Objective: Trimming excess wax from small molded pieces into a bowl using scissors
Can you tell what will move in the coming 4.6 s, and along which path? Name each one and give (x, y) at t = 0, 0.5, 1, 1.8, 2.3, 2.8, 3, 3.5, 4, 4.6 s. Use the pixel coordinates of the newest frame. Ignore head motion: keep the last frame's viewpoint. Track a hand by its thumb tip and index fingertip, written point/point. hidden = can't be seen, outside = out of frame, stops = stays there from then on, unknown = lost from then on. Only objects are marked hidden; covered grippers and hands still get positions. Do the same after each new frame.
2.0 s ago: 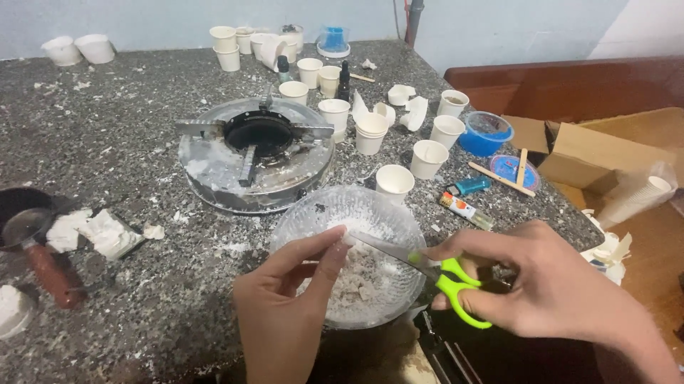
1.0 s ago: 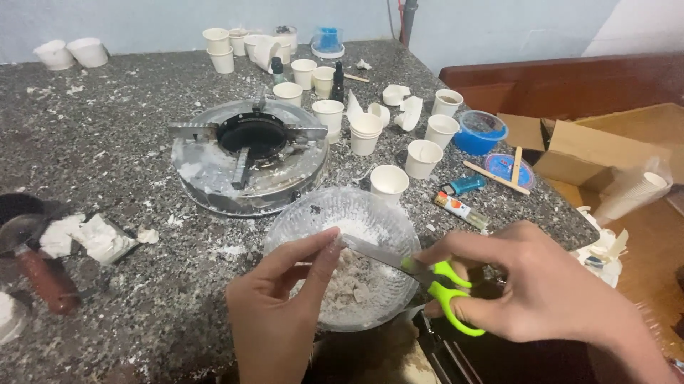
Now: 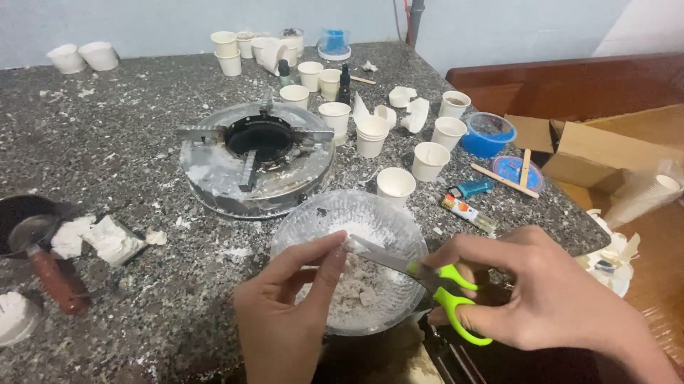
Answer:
green-handled scissors: (427, 277) (431, 270) (423, 276) (415, 276) (402, 277) (414, 282) (413, 286) (413, 276) (439, 242) (427, 219)
small white wax piece: (348, 243) (342, 241) (346, 241) (334, 239) (327, 240) (333, 241) (336, 249) (333, 248) hidden hidden
left hand: (342, 257)/(343, 235) (338, 253)/(335, 234) (342, 255)/(342, 232) (330, 253)/(330, 232) (326, 254)/(317, 230) (331, 253)/(324, 231) (333, 260)/(327, 238) (330, 261)/(324, 237) (297, 264)/(302, 242) (329, 271)/(319, 193)
right hand: (461, 299)/(423, 278) (445, 302)/(425, 272) (433, 312)/(417, 278) (424, 311)/(406, 277) (427, 291)/(401, 279) (443, 304)/(407, 282) (440, 306)/(403, 282) (433, 286)/(404, 268) (465, 266)/(436, 230) (464, 221)/(433, 216)

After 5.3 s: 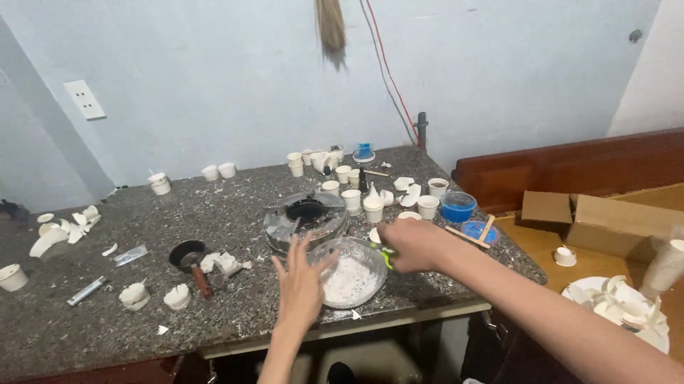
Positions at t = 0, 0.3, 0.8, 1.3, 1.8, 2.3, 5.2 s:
green-handled scissors: (385, 254) (376, 262) (371, 249) (375, 248) (379, 245) (386, 240) (354, 251)
left hand: (305, 286)/(340, 249) (347, 265)/(350, 238) (326, 261)/(326, 255) (326, 257)/(315, 223) (334, 277)/(338, 270) (350, 277)/(348, 274) (275, 220)/(274, 207)
right hand: (399, 255)/(394, 252) (393, 266)/(385, 259) (395, 255)/(392, 262) (394, 250)/(385, 244) (396, 247)/(392, 254) (395, 245)/(394, 247) (359, 253)/(365, 256)

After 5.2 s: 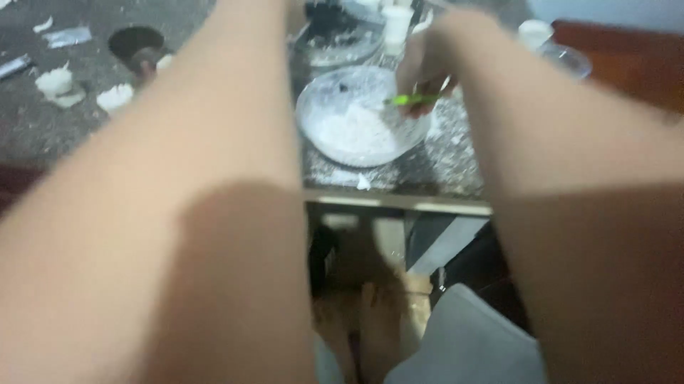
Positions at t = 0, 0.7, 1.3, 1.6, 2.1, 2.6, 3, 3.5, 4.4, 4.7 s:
green-handled scissors: (398, 101) (395, 110) (406, 101) (397, 92) (391, 68) (384, 59) (390, 61) (393, 77) (387, 85) (387, 95)
small white wax piece: hidden hidden hidden hidden (327, 61) (329, 56) (337, 62) (339, 78) (343, 84) (341, 85)
left hand: (284, 27)/(287, 5) (333, 69)/(335, 72) (342, 75)/(346, 77) (342, 75)/(346, 72) (322, 59)/(318, 57) (326, 60)/(321, 56) (337, 59)/(332, 66) (331, 76)/(323, 79) (336, 85)/(331, 85) (334, 85)/(332, 87)
right hand: (404, 106)/(411, 113) (395, 121)/(393, 120) (398, 110)/(399, 114) (395, 101)/(396, 101) (375, 83)/(378, 84) (378, 79)/(380, 79) (383, 82)/(384, 78) (386, 92)/(382, 78) (384, 98)/(380, 87) (393, 105)/(384, 99)

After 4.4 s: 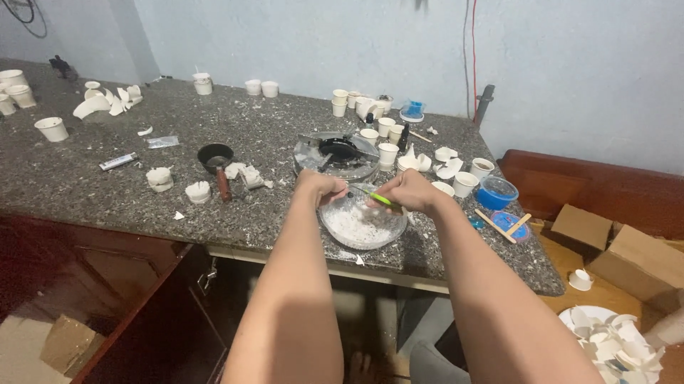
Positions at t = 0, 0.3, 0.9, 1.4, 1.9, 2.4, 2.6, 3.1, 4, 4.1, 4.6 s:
green-handled scissors: (375, 196) (375, 202) (373, 198) (373, 200) (373, 201) (370, 196) (370, 195) (372, 195) (391, 195) (392, 195) (387, 200)
left hand: (342, 190)/(339, 189) (341, 189)/(339, 190) (341, 191)/(341, 189) (339, 194)/(340, 191) (337, 193)/(336, 195) (343, 195)/(341, 196) (343, 193)/(341, 192) (344, 190)/(344, 188) (345, 211)/(348, 214) (348, 215)/(349, 217) (352, 207)/(352, 212)
right hand: (373, 205)/(371, 197) (378, 208)/(373, 204) (367, 206)/(369, 200) (371, 207)/(368, 195) (373, 208)/(369, 203) (366, 201)/(365, 196) (367, 202)/(365, 196) (370, 201)/(370, 201) (391, 197)/(390, 197) (392, 197)/(390, 197) (390, 204)/(389, 208)

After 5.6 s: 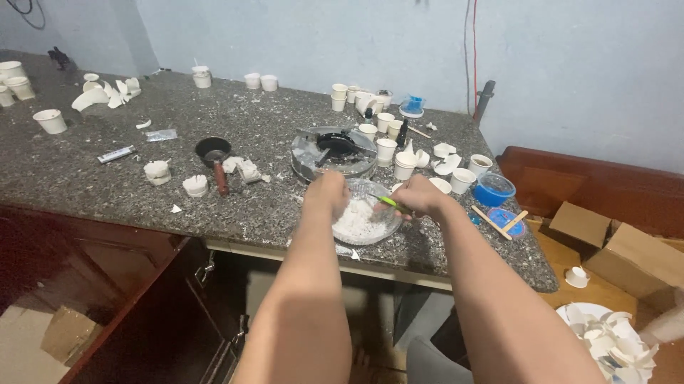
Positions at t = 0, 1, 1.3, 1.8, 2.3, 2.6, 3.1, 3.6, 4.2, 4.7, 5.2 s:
green-handled scissors: (385, 199) (385, 203) (371, 202) (371, 198) (378, 198) (374, 196) (379, 198) (376, 196) (379, 195) (391, 190) (393, 195)
left hand: (342, 201)/(345, 204) (350, 201)/(356, 202) (349, 197)/(353, 194) (348, 194)/(345, 191) (348, 191)/(343, 187) (345, 190)/(338, 186) (347, 188)/(339, 187) (346, 188)/(344, 183) (357, 195)/(356, 190) (354, 201)/(355, 192) (354, 221)/(359, 209)
right hand: (387, 208)/(388, 214) (385, 211)/(385, 215) (377, 209)/(376, 215) (367, 207)/(374, 214) (373, 202)/(377, 210) (372, 204)/(376, 213) (370, 205)/(378, 212) (373, 203)/(374, 210) (373, 201)/(378, 209) (383, 191)/(386, 200) (387, 203)/(387, 191)

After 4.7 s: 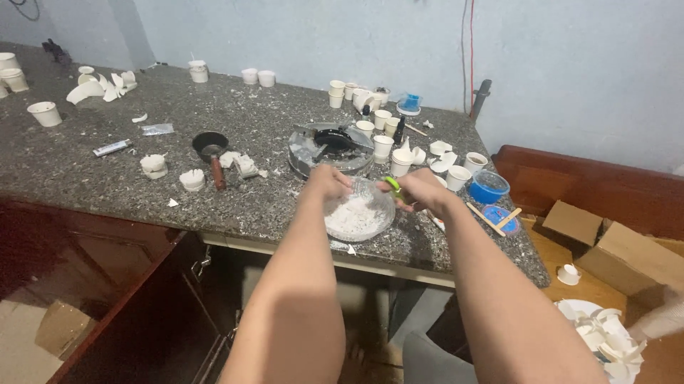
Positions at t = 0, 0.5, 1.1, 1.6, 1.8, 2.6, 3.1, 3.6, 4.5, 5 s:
green-handled scissors: (389, 186) (391, 191) (385, 188) (389, 191) (384, 196) (376, 197) (378, 195) (375, 194) (378, 195) (380, 197)
left hand: (353, 197)/(354, 188) (353, 216)/(358, 204) (354, 216)/(361, 209) (361, 205)/(364, 203) (353, 196)/(353, 191) (351, 191)/(353, 179) (347, 189)/(351, 177) (352, 192)/(356, 174) (348, 195)/(351, 175) (353, 199)/(357, 176)
right hand: (382, 187)/(384, 196) (385, 199)/(385, 187) (385, 196)/(383, 189) (383, 194)/(388, 196) (382, 202)/(384, 204) (367, 204)/(372, 211) (369, 200)/(374, 207) (365, 201)/(368, 208) (365, 194)/(371, 207) (370, 202)/(376, 210)

